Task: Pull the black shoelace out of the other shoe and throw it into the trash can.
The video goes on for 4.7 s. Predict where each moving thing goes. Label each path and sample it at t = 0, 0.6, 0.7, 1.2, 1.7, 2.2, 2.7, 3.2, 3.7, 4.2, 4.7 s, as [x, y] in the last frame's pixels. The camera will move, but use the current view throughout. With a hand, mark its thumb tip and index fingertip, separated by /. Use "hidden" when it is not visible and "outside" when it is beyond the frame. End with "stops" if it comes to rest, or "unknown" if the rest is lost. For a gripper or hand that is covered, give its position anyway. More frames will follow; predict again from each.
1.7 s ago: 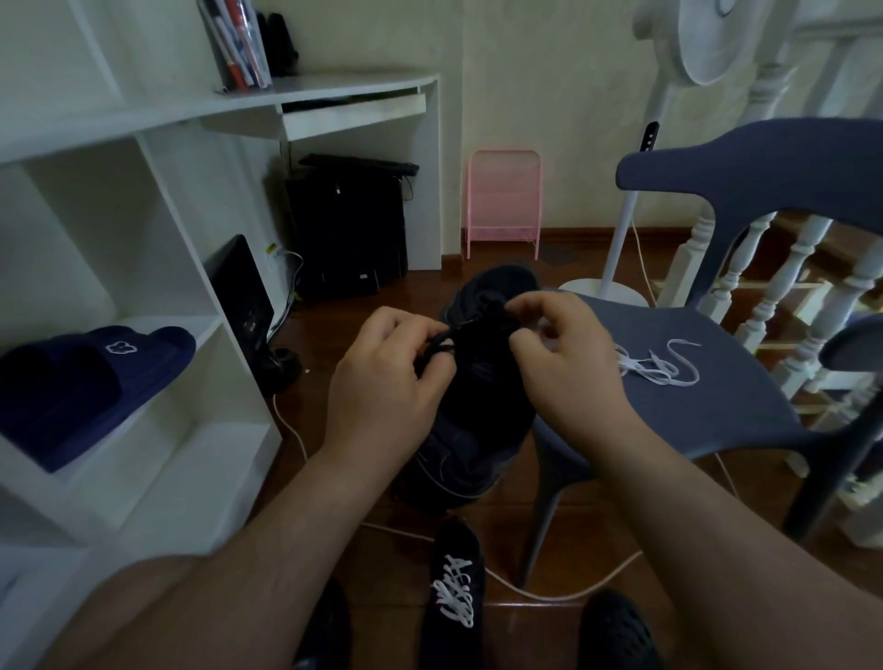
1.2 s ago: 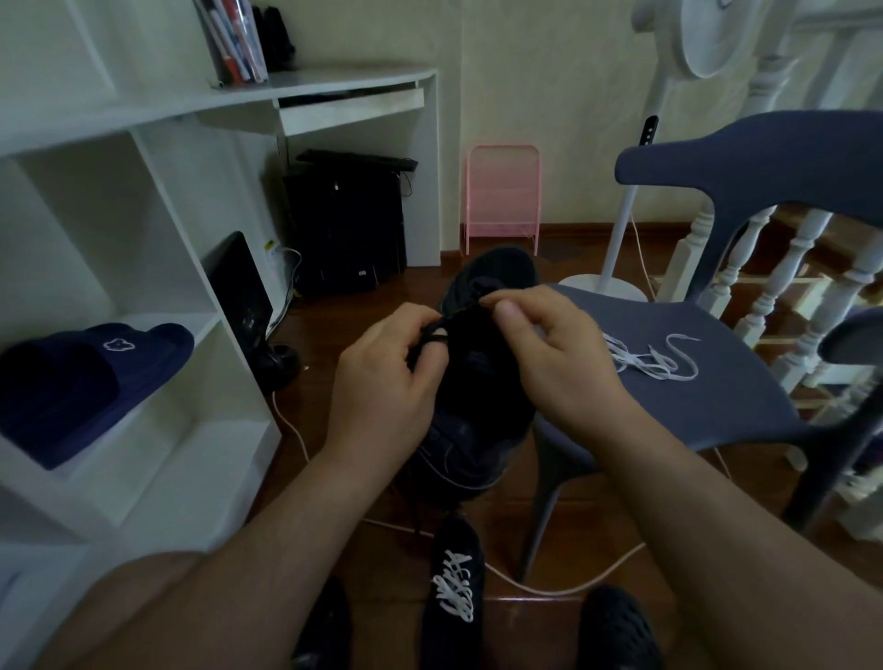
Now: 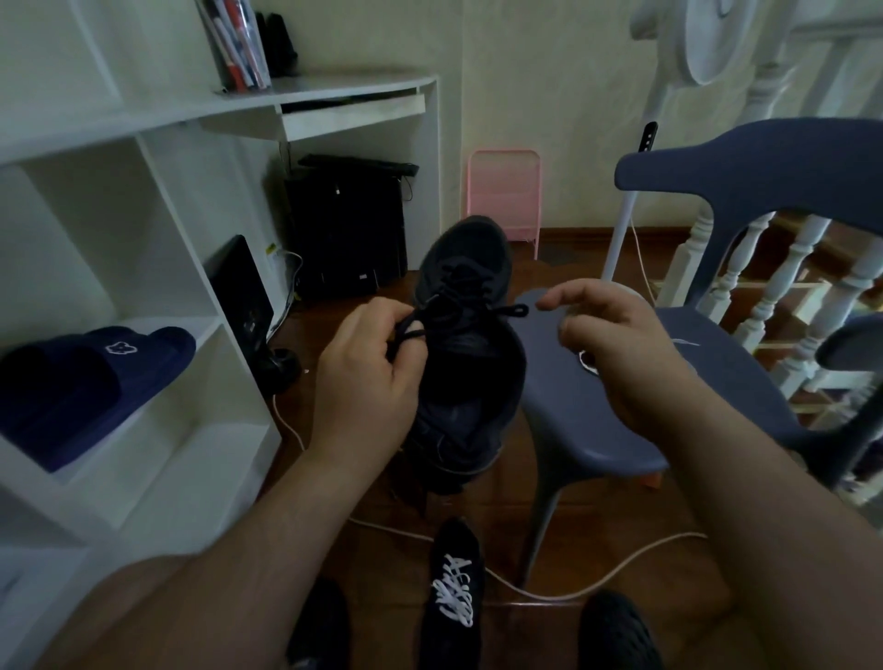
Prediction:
black sneaker: [466, 349] [478, 366] [478, 366] [475, 377] [472, 366] [478, 373] [468, 380] [474, 381] [476, 373] [472, 381] [480, 378]
black shoelace: [466, 307] [490, 322] [494, 322] [483, 330] [475, 320] [505, 321] [476, 341] [480, 337] [501, 329] [477, 332] [477, 329]
left hand: [409, 329]/[415, 325] [426, 333]/[433, 330] [424, 332]/[432, 330] [432, 342]/[438, 342] [424, 338]/[430, 337] [433, 335]/[433, 331] [433, 342]/[437, 336] [433, 345]/[435, 341] [428, 334]/[428, 329] [434, 340]/[436, 337] [437, 342]/[446, 325]
right hand: [560, 331]/[541, 302] [540, 319]/[527, 320] [567, 318]/[554, 315] [516, 327]/[512, 337] [509, 331]/[501, 309] [581, 305]/[577, 310] [491, 354]/[490, 336] [524, 361]/[510, 373] [529, 315]/[536, 330] [497, 339]/[498, 344] [501, 330]/[506, 335]

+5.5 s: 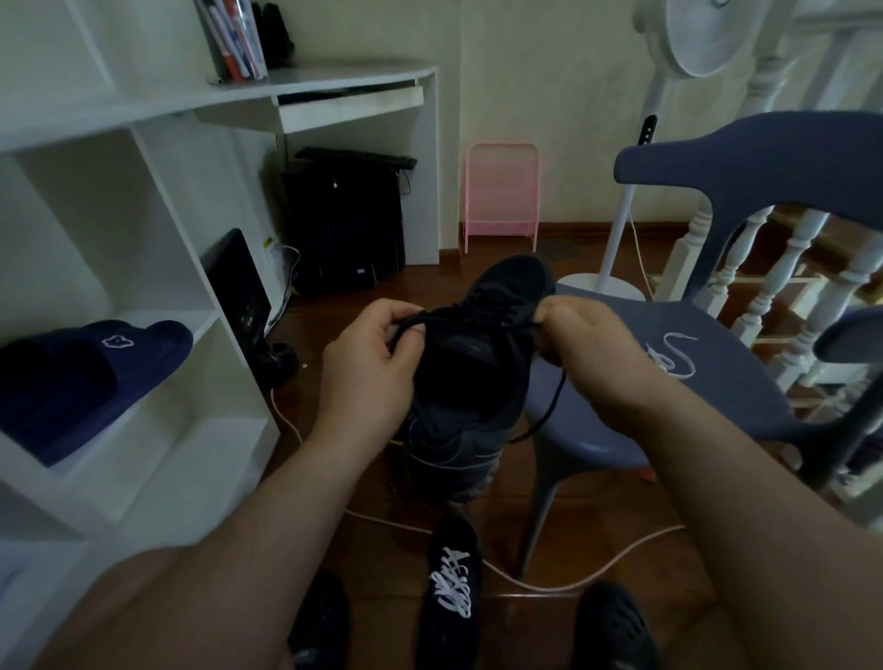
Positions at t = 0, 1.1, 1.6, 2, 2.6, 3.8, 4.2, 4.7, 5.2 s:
black sneaker: [472, 370] [451, 332] [487, 325] [462, 377] [456, 372] [466, 384] [472, 383] [469, 385] [481, 382]
black shoelace: [494, 322] [452, 277] [466, 284] [428, 316] [414, 318] [435, 327] [424, 342] [439, 332] [428, 363]
left hand: [413, 322]/[425, 311] [404, 315]/[401, 296] [531, 424]/[525, 415] [432, 347]/[439, 322] [386, 336]/[395, 330] [445, 351]/[443, 346] [387, 352]/[390, 361] [431, 339]/[432, 337] [379, 453]/[382, 455]
right hand: [541, 312]/[552, 339] [486, 332]/[503, 340] [529, 314]/[542, 340] [491, 340]/[511, 361] [502, 333]/[520, 361] [494, 339]/[518, 365] [509, 332]/[530, 357] [498, 338]/[522, 364] [519, 328]/[542, 356]

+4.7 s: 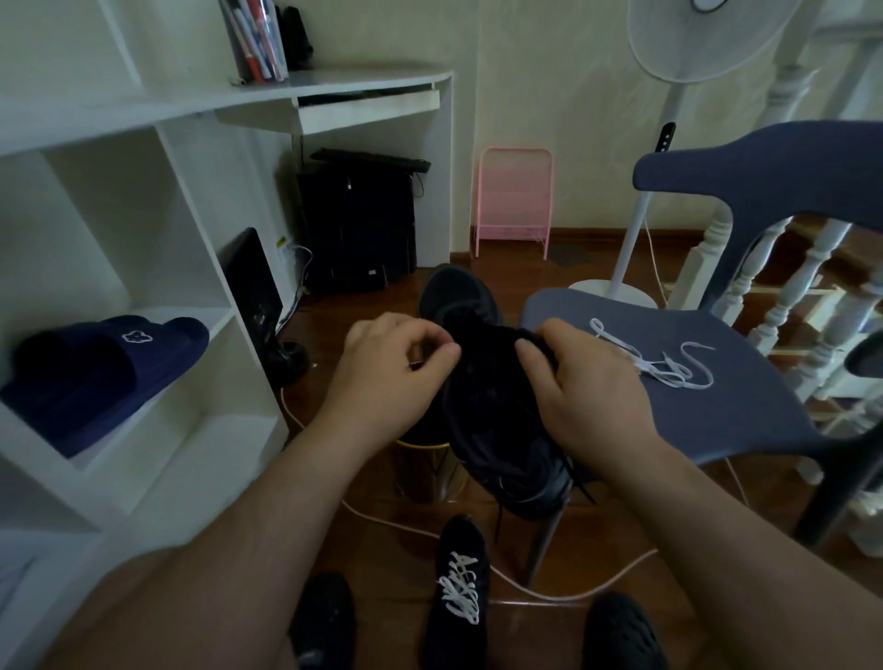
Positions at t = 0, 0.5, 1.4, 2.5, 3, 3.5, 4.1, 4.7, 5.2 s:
black sneaker: [490, 390] [502, 387] [505, 363] [464, 391] [492, 434] [483, 428] [483, 421] [487, 440] [490, 432]
black shoelace: [459, 336] [446, 366] [438, 359] [459, 339] [485, 365] [519, 353] [527, 364] [478, 371] [494, 367]
left hand: [452, 342]/[452, 340] [396, 456]/[398, 457] [386, 414]/[386, 423] [427, 340]/[431, 352] [478, 361]/[462, 397] [461, 357]/[449, 387] [457, 351]/[448, 380] [470, 366]/[457, 400] [466, 360]/[456, 394]
right hand: [520, 343]/[543, 370] [541, 333]/[565, 363] [557, 322]/[559, 346] [515, 378]/[516, 376] [492, 367]/[490, 362] [548, 352]/[540, 326] [569, 354]/[569, 360] [481, 374]/[489, 370] [516, 360]/[530, 363]

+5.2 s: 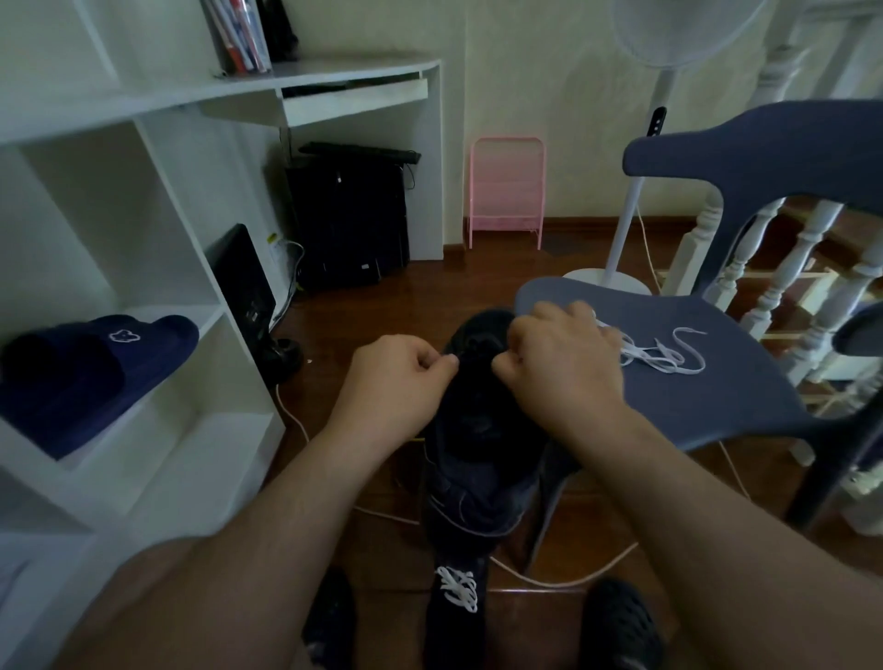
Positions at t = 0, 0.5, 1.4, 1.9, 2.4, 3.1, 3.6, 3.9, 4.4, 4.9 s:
black sneaker: [480, 421] [483, 428] [473, 416] [451, 400] [460, 370] [463, 415] [472, 415] [470, 405] [473, 414] [490, 394]
black shoelace: [483, 356] [470, 361] [475, 354] [517, 359] [450, 315] [466, 348] [471, 348] [469, 353] [471, 351] [453, 406]
left hand: [454, 350]/[445, 384] [464, 354]/[452, 389] [451, 347]/[441, 381] [409, 333]/[403, 366] [419, 349]/[418, 358] [467, 345]/[462, 346] [468, 342]/[468, 365] [465, 353]/[473, 363] [475, 348]/[473, 371] [464, 376]/[450, 411]
right hand: [505, 349]/[520, 352] [465, 365]/[476, 361] [475, 353]/[487, 360] [539, 322]/[542, 330] [511, 343]/[504, 345] [474, 350]/[489, 372] [479, 351]/[491, 368] [484, 345]/[494, 361] [483, 348]/[494, 365] [511, 337]/[516, 355]

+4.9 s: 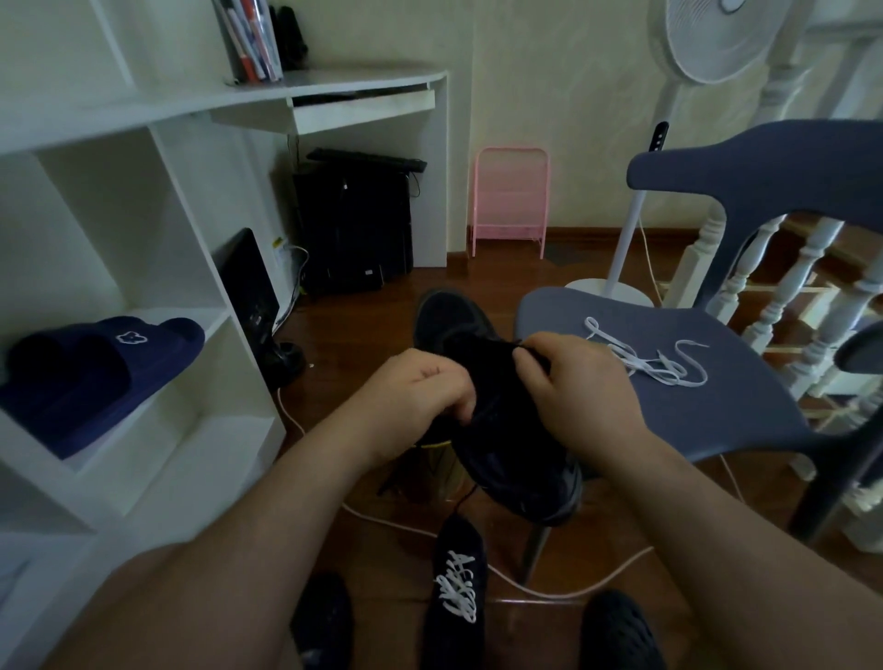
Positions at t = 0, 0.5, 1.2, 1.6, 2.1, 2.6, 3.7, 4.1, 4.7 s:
black sneaker: [494, 403] [479, 419] [491, 402] [500, 398] [480, 427] [492, 422] [481, 420] [493, 407] [490, 404]
black shoelace: [458, 414] [472, 364] [465, 361] [417, 370] [471, 361] [470, 360] [481, 368] [487, 357] [473, 350]
left hand: [470, 385]/[455, 420] [472, 363]/[467, 395] [466, 367]/[443, 398] [399, 371]/[392, 373] [474, 351]/[468, 352] [475, 354]/[463, 396] [477, 368]/[481, 389] [488, 355]/[488, 366] [477, 350]/[481, 385]
right hand: [516, 347]/[521, 365] [491, 356]/[498, 371] [518, 341]/[527, 363] [539, 336]/[543, 358] [483, 359]/[496, 371] [503, 360]/[516, 374] [497, 355]/[506, 368] [507, 351]/[517, 363] [510, 345]/[515, 357]

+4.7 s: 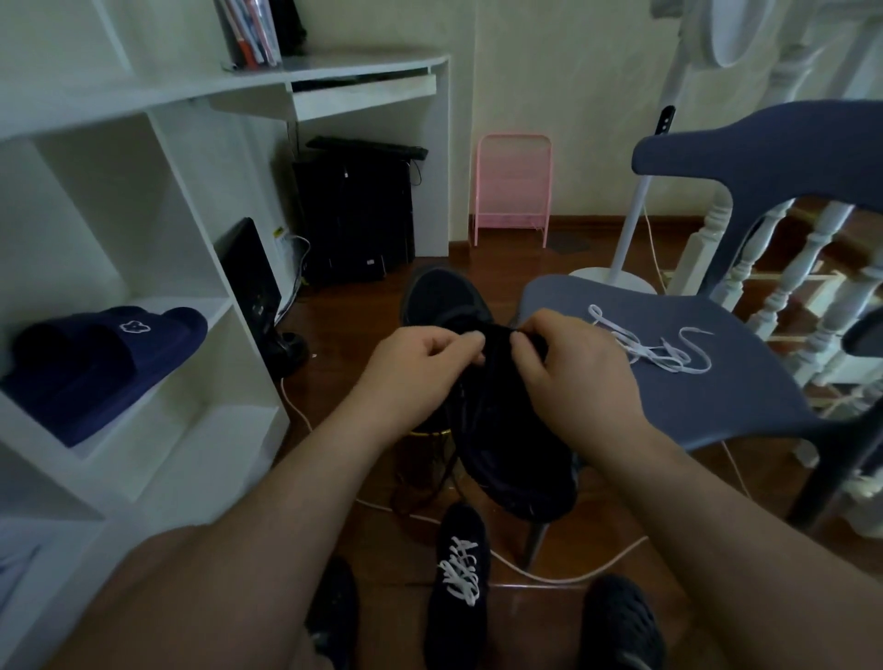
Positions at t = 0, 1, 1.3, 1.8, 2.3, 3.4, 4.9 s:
black sneaker: [494, 390] [485, 377] [478, 381] [484, 426] [472, 417] [474, 412] [482, 418]
black shoelace: [476, 336] [441, 464] [473, 310] [481, 359] [478, 341] [473, 340] [472, 353]
left hand: [480, 336]/[485, 371] [467, 360]/[445, 360] [434, 333]/[433, 333] [471, 353]/[464, 371] [456, 349]/[451, 365] [451, 343]/[448, 356] [460, 350]/[458, 366]
right hand: [514, 331]/[518, 343] [526, 325]/[530, 344] [539, 341]/[540, 355] [491, 361]/[493, 358] [506, 369]/[489, 340] [483, 344]/[490, 349] [466, 352]/[477, 358]

